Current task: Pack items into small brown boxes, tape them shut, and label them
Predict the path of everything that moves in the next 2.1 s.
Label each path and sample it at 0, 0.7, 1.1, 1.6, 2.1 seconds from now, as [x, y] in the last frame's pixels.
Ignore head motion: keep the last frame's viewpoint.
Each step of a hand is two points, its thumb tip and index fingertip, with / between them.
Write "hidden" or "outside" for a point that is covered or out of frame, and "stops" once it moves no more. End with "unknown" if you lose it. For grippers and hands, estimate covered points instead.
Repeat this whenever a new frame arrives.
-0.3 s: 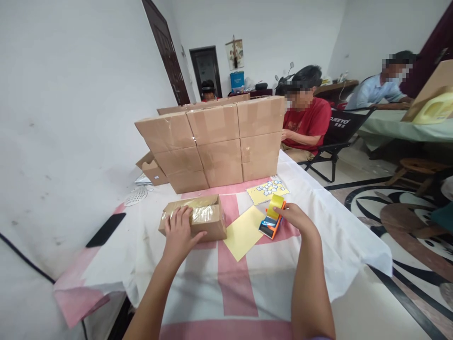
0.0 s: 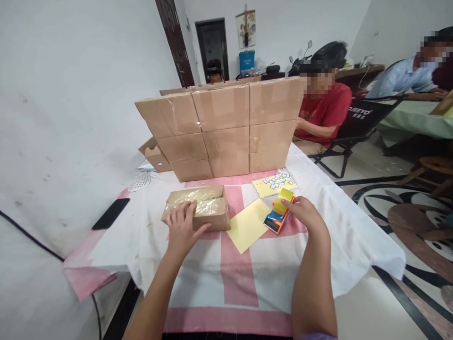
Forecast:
left hand: [208, 220]/[195, 202] [209, 220]/[196, 208] [207, 220]/[194, 206] [187, 209]/[181, 200] [189, 208]/[183, 197]
right hand: [281, 201]/[288, 205] [277, 199]/[282, 204] [277, 198]/[282, 205] [277, 190]/[282, 198] [211, 205]/[211, 194]

